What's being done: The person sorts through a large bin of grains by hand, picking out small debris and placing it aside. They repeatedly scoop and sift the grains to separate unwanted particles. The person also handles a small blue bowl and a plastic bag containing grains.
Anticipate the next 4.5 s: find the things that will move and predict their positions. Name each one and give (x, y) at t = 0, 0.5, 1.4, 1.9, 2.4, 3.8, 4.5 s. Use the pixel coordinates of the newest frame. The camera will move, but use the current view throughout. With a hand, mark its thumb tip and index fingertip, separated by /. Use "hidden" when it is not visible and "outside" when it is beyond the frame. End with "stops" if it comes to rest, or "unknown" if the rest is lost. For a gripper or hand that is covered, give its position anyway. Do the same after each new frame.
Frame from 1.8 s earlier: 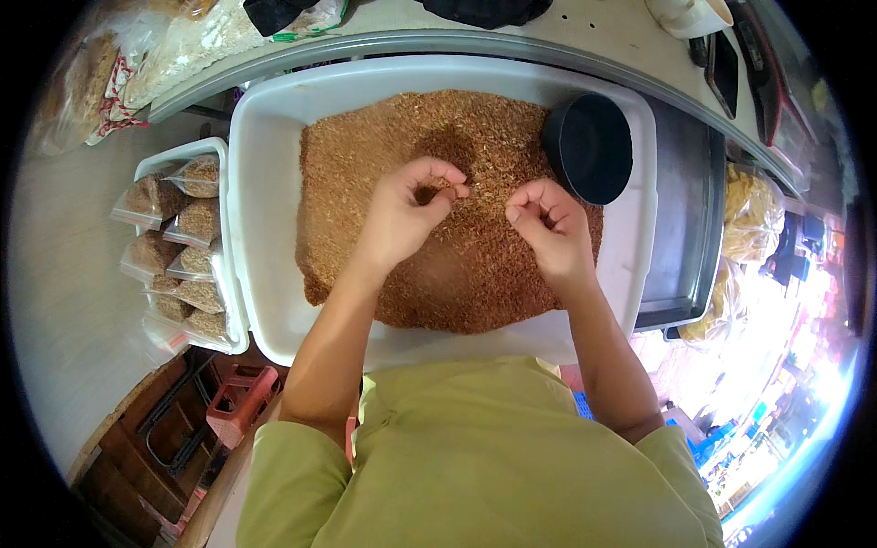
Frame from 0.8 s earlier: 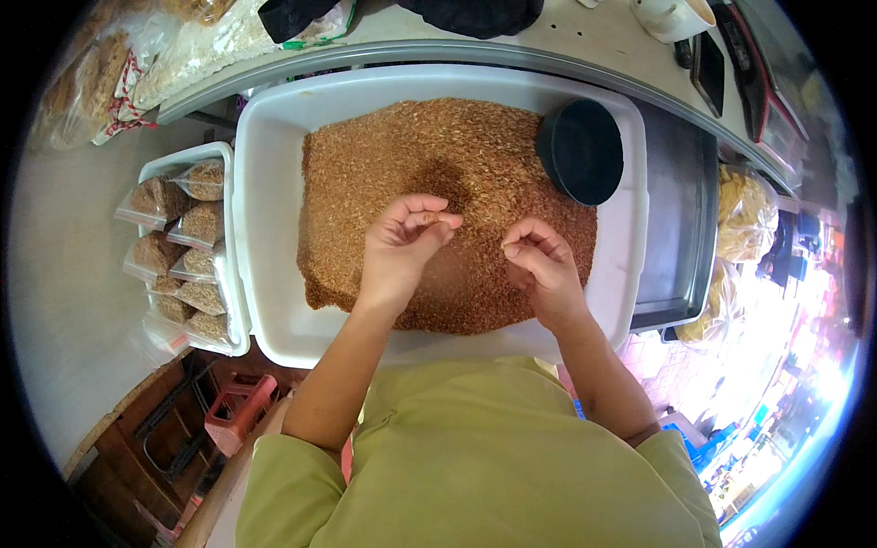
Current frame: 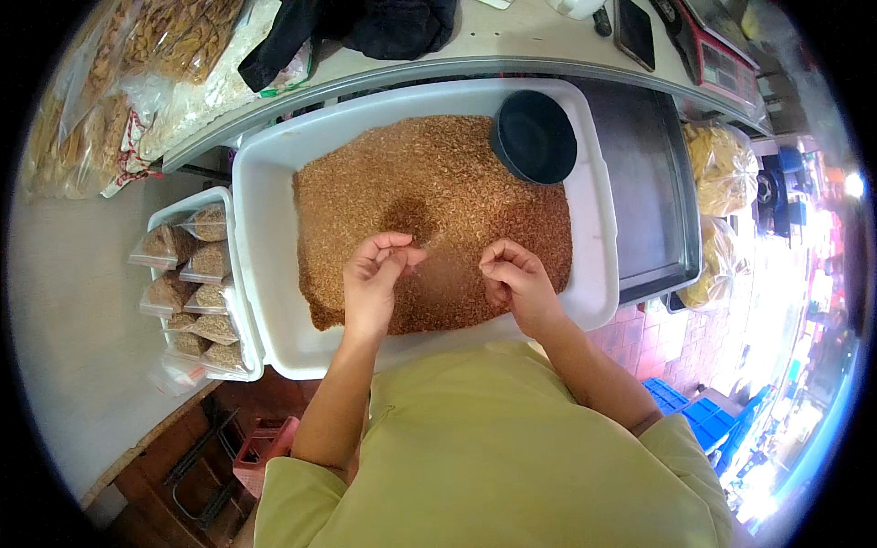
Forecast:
left hand: (400, 251)/(407, 239) (375, 270)/(383, 242) (395, 263)/(404, 239) (381, 264)/(414, 239) (450, 303)/(453, 287) (460, 314)/(453, 308) (463, 312)/(457, 308)
right hand: (486, 268)/(488, 268) (490, 269)/(488, 272) (491, 271)/(488, 271) (492, 278)/(489, 275) (469, 297)/(464, 297) (472, 310)/(472, 308) (472, 313)/(474, 314)

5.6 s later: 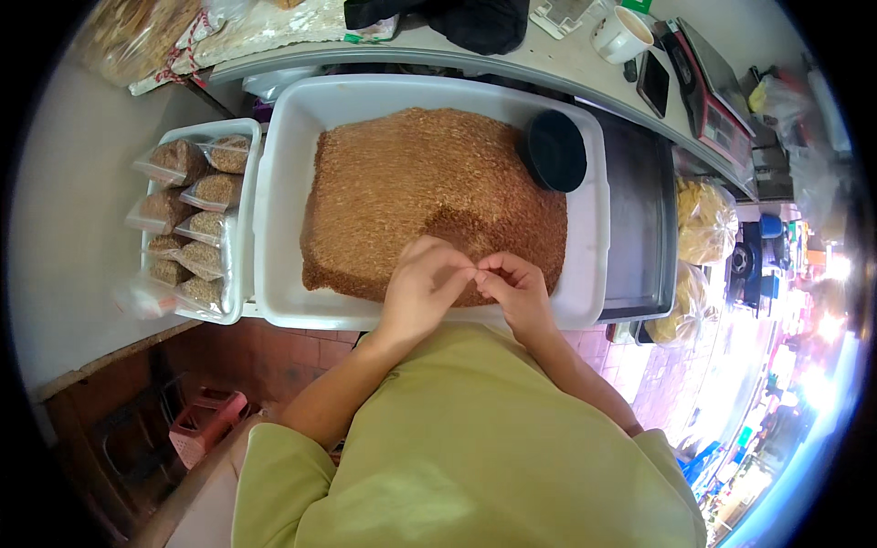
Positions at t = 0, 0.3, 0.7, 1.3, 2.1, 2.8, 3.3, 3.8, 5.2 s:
left hand: (466, 271)/(462, 266) (464, 276)/(459, 272) (467, 276)/(465, 271) (415, 240)/(417, 238) (394, 184)/(395, 178) (403, 192)/(402, 185) (392, 250)/(394, 247) (413, 222)/(400, 202) (381, 264)/(381, 257)
right hand: (478, 275)/(475, 274) (475, 280)/(474, 276) (480, 278)/(480, 278) (565, 302)/(563, 299) (667, 417)/(667, 416) (665, 346)/(667, 342) (508, 274)/(507, 265) (430, 226)/(426, 217) (396, 275)/(410, 271)

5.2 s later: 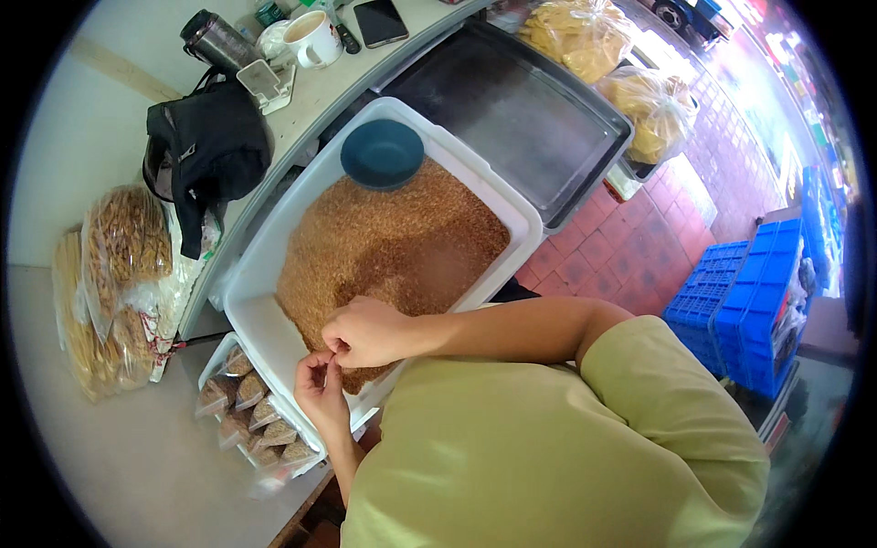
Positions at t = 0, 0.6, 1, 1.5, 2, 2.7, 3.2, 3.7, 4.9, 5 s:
left hand: (334, 357)/(329, 355) (339, 360)/(336, 356) (344, 336)/(345, 336) (321, 244)/(315, 242) (382, 302)/(378, 277) (359, 319)/(322, 307) (298, 344)/(315, 327) (299, 342)/(316, 324) stops
right hand: (344, 358)/(349, 348) (345, 357)/(351, 348) (369, 314)/(375, 308) (745, 198)/(729, 186) (414, 246)/(404, 218) (418, 232)/(404, 199) (374, 294)/(346, 295) (445, 286)/(425, 277) (336, 185)/(350, 173) (336, 188)/(347, 174)

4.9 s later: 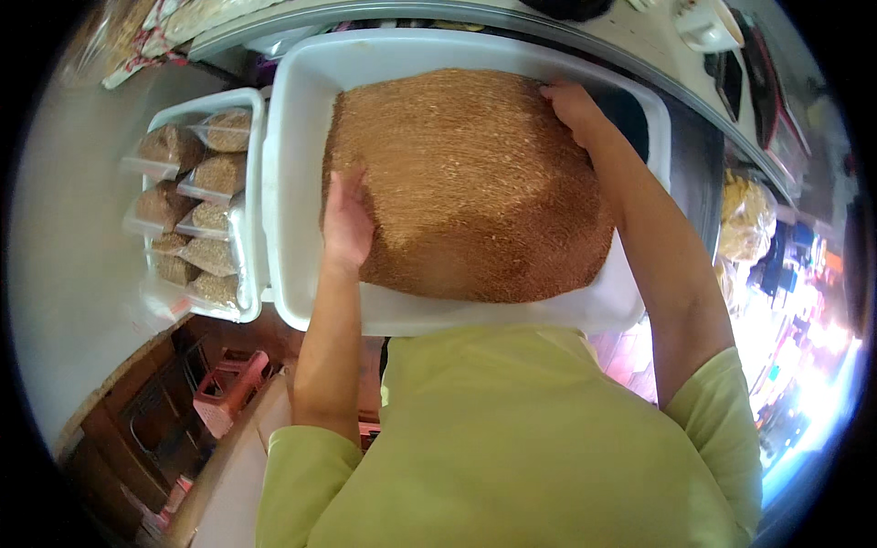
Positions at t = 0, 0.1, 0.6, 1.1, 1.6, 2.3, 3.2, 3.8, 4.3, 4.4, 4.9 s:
left hand: (335, 172)/(367, 164) (338, 170)/(369, 163) (395, 182)/(382, 163) (420, 183)/(417, 172) (414, 175)/(411, 172) (348, 165)/(364, 159) (404, 157)/(405, 153) (503, 257)/(501, 252) (506, 271)/(508, 270) (505, 269)/(506, 270) (503, 259)/(505, 267)
right hand: (542, 86)/(550, 87) (539, 88)/(549, 86) (523, 94)/(543, 90) (518, 98)/(539, 94) (509, 106)/(528, 98) (555, 147)/(550, 128) (522, 158)/(523, 154) (526, 262)/(529, 258) (529, 278)/(534, 277) (529, 280)/(534, 279) (525, 274)/(528, 271)

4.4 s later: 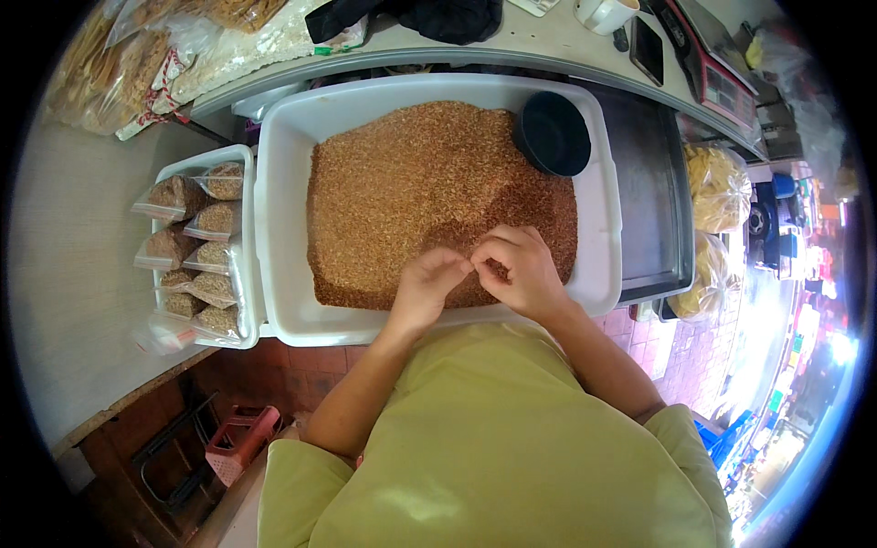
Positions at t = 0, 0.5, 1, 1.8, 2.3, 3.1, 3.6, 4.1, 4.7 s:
left hand: (464, 266)/(467, 268) (457, 254)/(461, 262) (462, 261)/(466, 261) (464, 258)/(468, 255) (464, 257)/(468, 255) (399, 215)/(397, 212) (418, 160)/(423, 154) stops
right hand: (483, 268)/(486, 265) (477, 262)/(478, 257) (481, 260)/(481, 256) (482, 258)/(479, 251) (481, 255)/(485, 253) (588, 279)/(586, 280) (721, 380)/(719, 377) (703, 277)/(703, 267) (572, 242)/(577, 221)

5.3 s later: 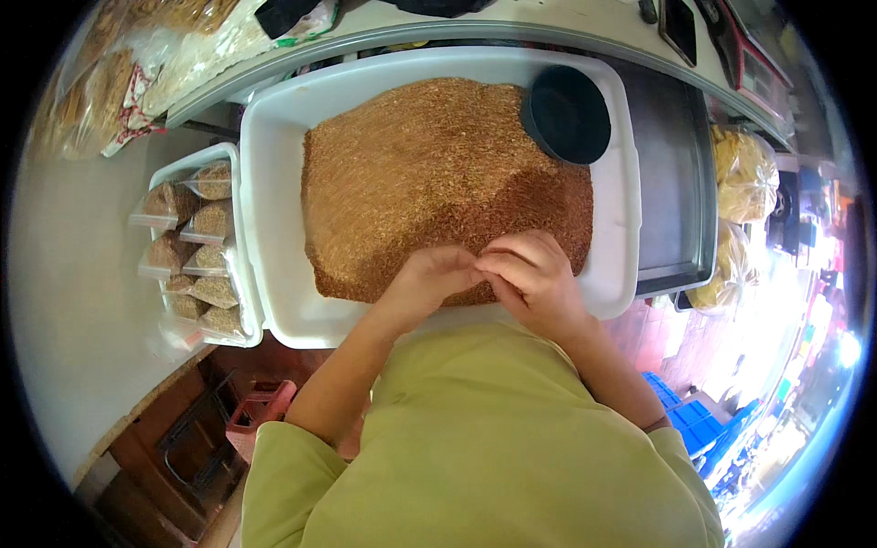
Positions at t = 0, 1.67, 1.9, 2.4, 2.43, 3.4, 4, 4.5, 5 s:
left hand: (477, 273)/(480, 271) (485, 272)/(484, 269) (488, 273)/(487, 272) (487, 267)/(486, 264) (487, 267)/(486, 262) (347, 123)/(343, 119) (438, 204)/(442, 174) (404, 260)/(398, 229) (348, 152)/(342, 141)
right hand: (496, 272)/(489, 260) (503, 272)/(504, 265) (503, 272)/(501, 264) (499, 267)/(502, 262) (500, 267)/(503, 262) (554, 244)/(555, 241) (550, 254)/(548, 248) (561, 262)/(561, 263) (639, 280)/(640, 286)

